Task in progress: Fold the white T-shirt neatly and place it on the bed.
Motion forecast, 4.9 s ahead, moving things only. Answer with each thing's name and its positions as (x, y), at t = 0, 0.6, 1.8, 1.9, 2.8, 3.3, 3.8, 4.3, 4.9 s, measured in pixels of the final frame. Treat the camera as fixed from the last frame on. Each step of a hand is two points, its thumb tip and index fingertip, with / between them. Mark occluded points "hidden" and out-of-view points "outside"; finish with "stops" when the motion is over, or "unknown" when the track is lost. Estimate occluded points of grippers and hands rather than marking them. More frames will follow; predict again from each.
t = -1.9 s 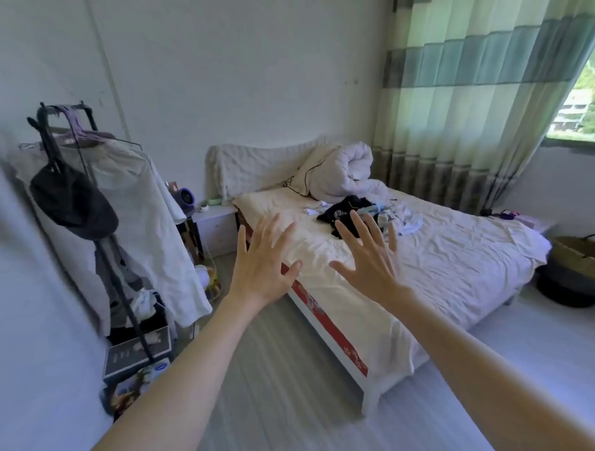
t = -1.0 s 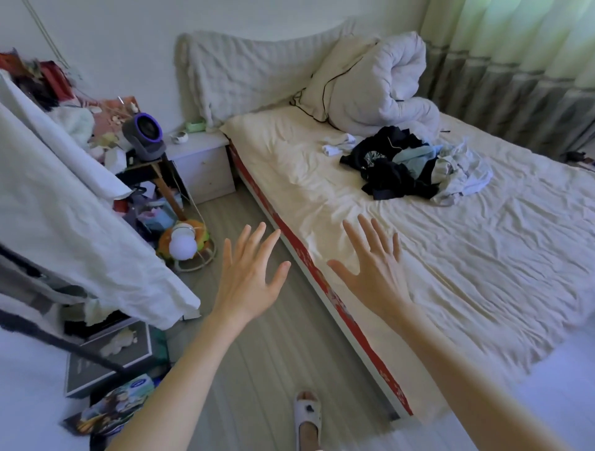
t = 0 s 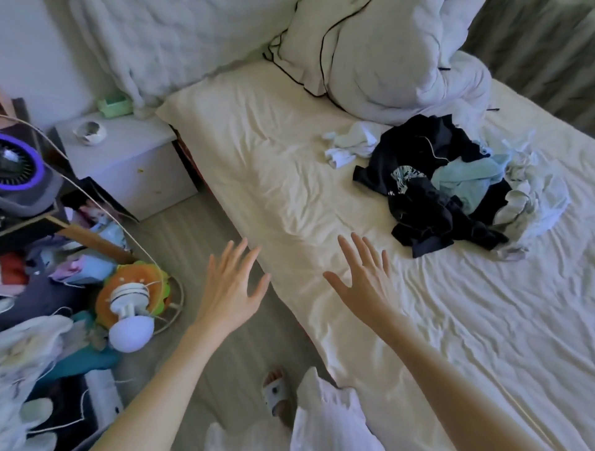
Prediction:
white T-shirt with red lettering: (354, 143) (354, 143) (336, 174) (332, 181) (331, 193) (336, 212) (337, 219) (329, 239) (323, 241)
left hand: (267, 272)/(258, 244) (294, 198)/(290, 183) (317, 191)/(315, 191) (311, 199)/(309, 193) (309, 225)/(322, 223) (308, 223)/(314, 222) (312, 221)/(310, 218) (303, 219)/(298, 215) (292, 213)/(281, 212)
right hand: (325, 269)/(341, 232) (330, 182)/(340, 169) (311, 215)/(311, 212) (307, 226)/(304, 222) (329, 205)/(326, 206) (348, 246)/(344, 243) (365, 238)/(361, 246) (370, 242)/(375, 248) (379, 243)/(386, 247)

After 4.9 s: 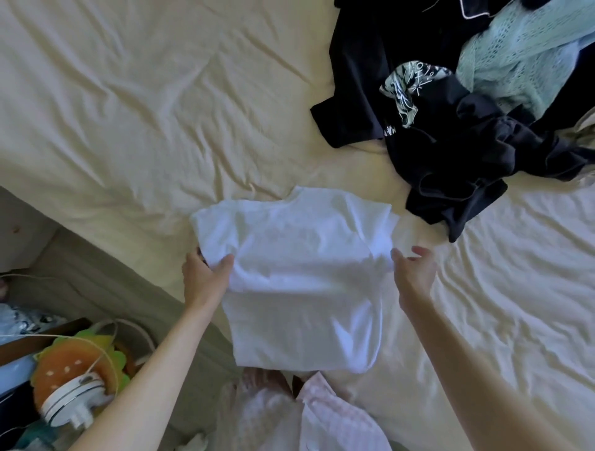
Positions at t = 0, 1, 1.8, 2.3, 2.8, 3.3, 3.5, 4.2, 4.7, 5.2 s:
white T-shirt with red lettering: (301, 274) (304, 300) (301, 322) (262, 321) outside hidden hidden (236, 267) (259, 223) (258, 214)
left hand: (228, 256)/(209, 253) (288, 269)/(290, 261) (283, 218)/(287, 211) (32, 146)/(34, 166) (60, 388)/(1, 385) unknown
right hand: (398, 250)/(409, 248) (291, 244)/(288, 250) (355, 236)/(344, 228) (443, 221)/(436, 223) (463, 348)/(471, 380) unknown

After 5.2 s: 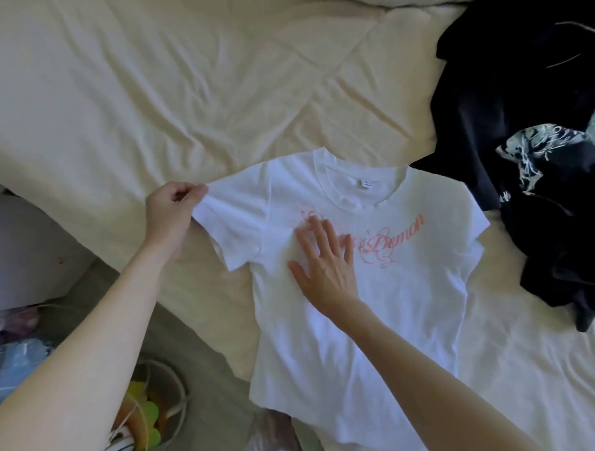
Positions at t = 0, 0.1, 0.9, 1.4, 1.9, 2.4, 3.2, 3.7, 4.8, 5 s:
white T-shirt with red lettering: (358, 288) (357, 291) (355, 306) (353, 299) (354, 290) (361, 299) (367, 294) (361, 302) (361, 299) (357, 298)
left hand: (206, 186)/(203, 190) (207, 191)/(206, 194) (259, 244)/(251, 237) (263, 290)/(263, 298) (252, 368)/(245, 368) (339, 303)/(337, 265) (353, 303)/(348, 263) (357, 228)/(354, 220) (397, 235)/(390, 224) (391, 230)/(390, 224)
right hand: (292, 259)/(299, 225) (275, 261)/(282, 224) (309, 223)/(314, 194) (280, 234)/(281, 200) (315, 351)/(317, 313) (486, 284)/(470, 291) (490, 260)/(482, 267) (420, 298)/(425, 279) (418, 310)/(423, 282) (417, 314)/(418, 284)

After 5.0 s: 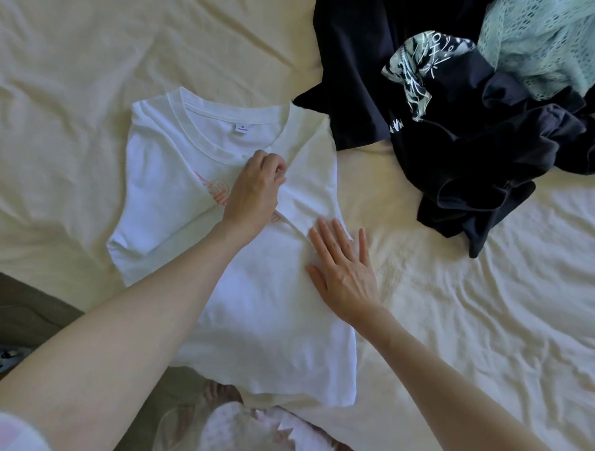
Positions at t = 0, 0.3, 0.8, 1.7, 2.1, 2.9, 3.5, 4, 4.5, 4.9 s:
white T-shirt with red lettering: (246, 256) (244, 249) (239, 257) (240, 269) (237, 311) (218, 240) (232, 191) (242, 188) (237, 190) (240, 231)
left hand: (278, 178)/(277, 171) (281, 233)/(292, 211) (203, 279)/(215, 246) (151, 396)/(151, 406) (118, 443)/(122, 433) (53, 218)/(38, 222) (79, 124)/(77, 118) (179, 201)/(181, 165) (134, 261)/(136, 264) (124, 310)/(124, 308)
right hand: (312, 263)/(316, 232) (306, 286)/(315, 251) (312, 323)/(325, 293) (339, 401)/(339, 396) (353, 429)/(357, 435) (387, 219)/(381, 224) (362, 137)/(361, 132) (314, 205)/(315, 171) (339, 256)/(342, 252) (365, 289)/(371, 282)

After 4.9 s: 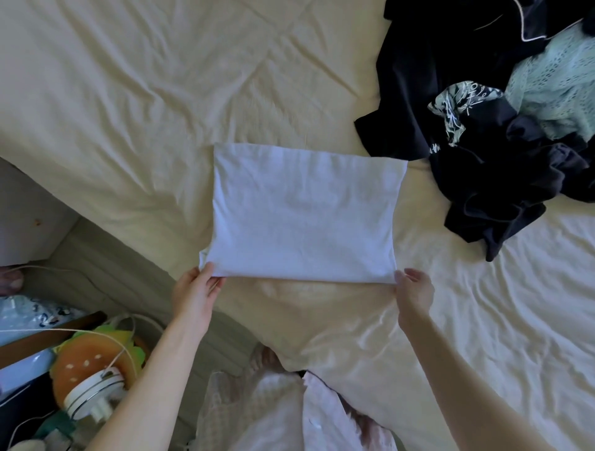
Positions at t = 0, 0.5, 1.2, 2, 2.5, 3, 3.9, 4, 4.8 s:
white T-shirt with red lettering: (305, 216) (308, 215) (348, 216) (352, 219) (351, 276) (350, 238) (346, 235) (346, 235) (402, 349)
left hand: (213, 265)/(214, 263) (222, 256)/(218, 259) (324, 280)/(319, 257) (313, 259)/(305, 255) (313, 320)/(313, 324) (306, 227)/(311, 232) (305, 236)/(299, 216) (299, 230)/(290, 218) (351, 312)/(353, 300)
right hand: (398, 274)/(402, 271) (318, 281)/(317, 259) (381, 249)/(381, 257) (391, 263)/(389, 272) (395, 320)/(400, 326) (404, 218)/(402, 221) (391, 231)/(393, 230) (388, 230)/(380, 235) (465, 362)/(456, 366)

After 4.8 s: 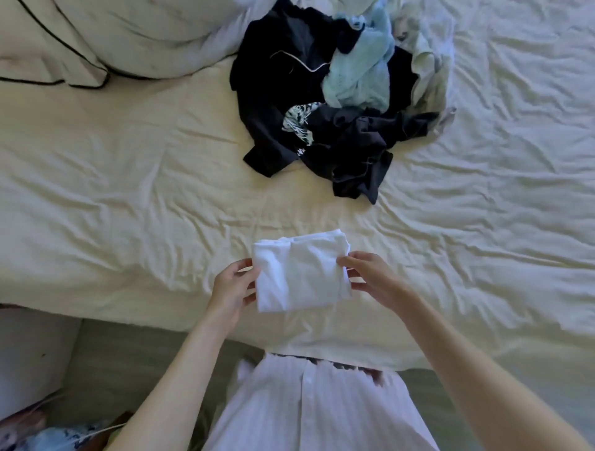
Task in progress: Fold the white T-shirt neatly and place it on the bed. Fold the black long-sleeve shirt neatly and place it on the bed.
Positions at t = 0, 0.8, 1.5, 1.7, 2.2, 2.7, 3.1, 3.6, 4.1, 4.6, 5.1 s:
white T-shirt with red lettering: (301, 272) outside outside outside outside outside outside outside stops
left hand: (259, 265)/(259, 259) outside outside outside outside outside outside outside outside outside outside
right hand: (337, 260)/(335, 265) outside outside outside outside outside outside outside outside outside outside

